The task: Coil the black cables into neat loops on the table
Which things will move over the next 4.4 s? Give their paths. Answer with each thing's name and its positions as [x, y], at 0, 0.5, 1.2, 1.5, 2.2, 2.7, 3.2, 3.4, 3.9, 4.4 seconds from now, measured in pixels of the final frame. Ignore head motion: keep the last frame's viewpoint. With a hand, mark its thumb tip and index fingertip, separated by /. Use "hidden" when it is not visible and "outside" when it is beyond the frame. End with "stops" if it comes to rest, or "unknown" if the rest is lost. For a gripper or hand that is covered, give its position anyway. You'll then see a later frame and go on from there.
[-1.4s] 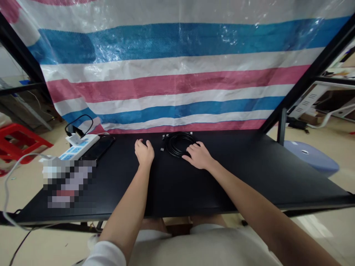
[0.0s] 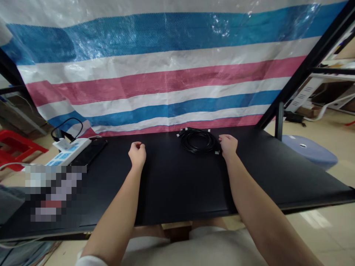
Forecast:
black cable: [198, 140] [196, 140] [188, 135] [186, 134] [167, 136] [176, 138] [174, 141] [175, 139] [174, 137] [178, 135]
left hand: [141, 146]/[141, 145] [144, 146]/[145, 146] [169, 150]/[168, 143] [165, 145]/[166, 146] [105, 143]/[114, 150] [105, 142]/[112, 150] [107, 146]/[114, 149] [124, 136]/[128, 145] [137, 141]/[138, 142] [141, 141]/[141, 145]
right hand: [218, 134]/[219, 136] [204, 133]/[207, 138] [198, 133]/[197, 133] [196, 135]/[192, 135] [213, 135]/[211, 137] unknown

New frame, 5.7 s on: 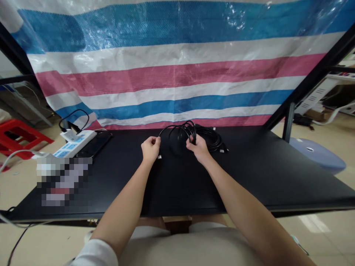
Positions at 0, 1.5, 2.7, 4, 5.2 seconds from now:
black cable: [180, 134] [172, 144] [160, 137] stops
left hand: [159, 137]/[159, 142] [163, 139]/[161, 143] [162, 147]/[164, 146] [161, 146]/[153, 138] [160, 144]/[161, 138]
right hand: [183, 140]/[190, 143] [180, 145]/[181, 139] [176, 150]/[173, 142] [217, 132]/[217, 131] [218, 134]/[213, 132]

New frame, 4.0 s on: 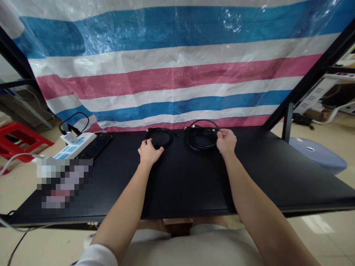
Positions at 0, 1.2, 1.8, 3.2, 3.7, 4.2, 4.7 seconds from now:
black cable: [203, 132] [202, 136] [205, 134] [168, 127] [176, 131] [181, 141] [175, 132]
left hand: [161, 147]/[152, 139] [159, 145]/[161, 140] [159, 145]/[160, 140] unknown
right hand: [216, 132]/[216, 131] [217, 134]/[212, 132] [220, 134]/[219, 133] [213, 137]/[213, 138] [231, 127]/[230, 132] [273, 131]/[254, 136] [225, 125]/[228, 127]

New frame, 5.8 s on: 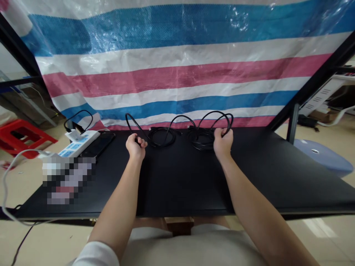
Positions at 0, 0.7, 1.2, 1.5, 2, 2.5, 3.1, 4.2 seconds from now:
black cable: [186, 126] [194, 130] [181, 133] [186, 137] [182, 144] [171, 139] [158, 136] [162, 137]
left hand: [136, 134]/[134, 136] [159, 131]/[155, 144] unknown
right hand: [216, 125]/[220, 133] [220, 122]/[214, 133] [185, 137]/[192, 144] [200, 131]/[204, 141] [192, 135]/[197, 144] [178, 138]/[181, 140] [168, 133]/[170, 129] [211, 143]/[212, 143]

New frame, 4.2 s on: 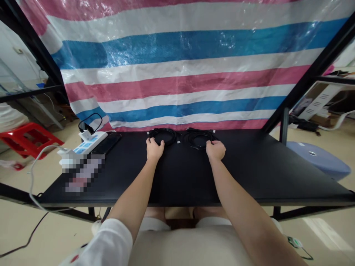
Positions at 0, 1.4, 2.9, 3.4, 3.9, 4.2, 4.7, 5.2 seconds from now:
black cable: [200, 138] [183, 127] [180, 130] [183, 129] [186, 127] [184, 130] [191, 124] [183, 130]
left hand: [162, 141]/[155, 138] [148, 129]/[148, 136] unknown
right hand: [207, 142]/[208, 142] [218, 140]/[217, 135] [202, 134]/[202, 137] [207, 126]/[202, 134] [209, 124]/[205, 132] [187, 134]/[196, 137] [205, 123]/[203, 135] [186, 131]/[193, 138]

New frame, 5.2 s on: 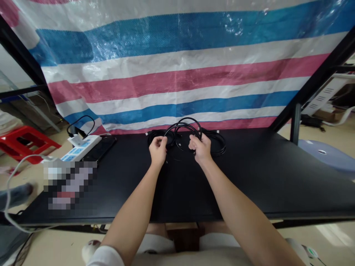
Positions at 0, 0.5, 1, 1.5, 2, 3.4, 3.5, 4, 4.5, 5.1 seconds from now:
black cable: [184, 134] [182, 140] [175, 146] [163, 144] [156, 136] [162, 138] stops
black cable: [211, 143] [211, 143] [211, 143] [211, 143] [211, 143] [210, 143] [210, 142] [201, 141] [199, 142] [186, 147]
left hand: [166, 135]/[165, 139] [174, 141]/[170, 140] [171, 147]/[163, 150] [157, 137]/[150, 143] [160, 143]/[148, 132] [166, 149]/[166, 140] [167, 148]/[164, 136] [181, 148]/[181, 142] [174, 142]/[176, 141] [133, 135]/[142, 147]
right hand: [188, 135]/[197, 142] [184, 141]/[196, 148] [182, 142]/[186, 149] [176, 146]/[179, 146] [169, 137]/[169, 139] [226, 137]/[223, 137] [228, 134]/[225, 133] [206, 132]/[201, 132] [209, 130]/[205, 135] [206, 142]/[208, 134]

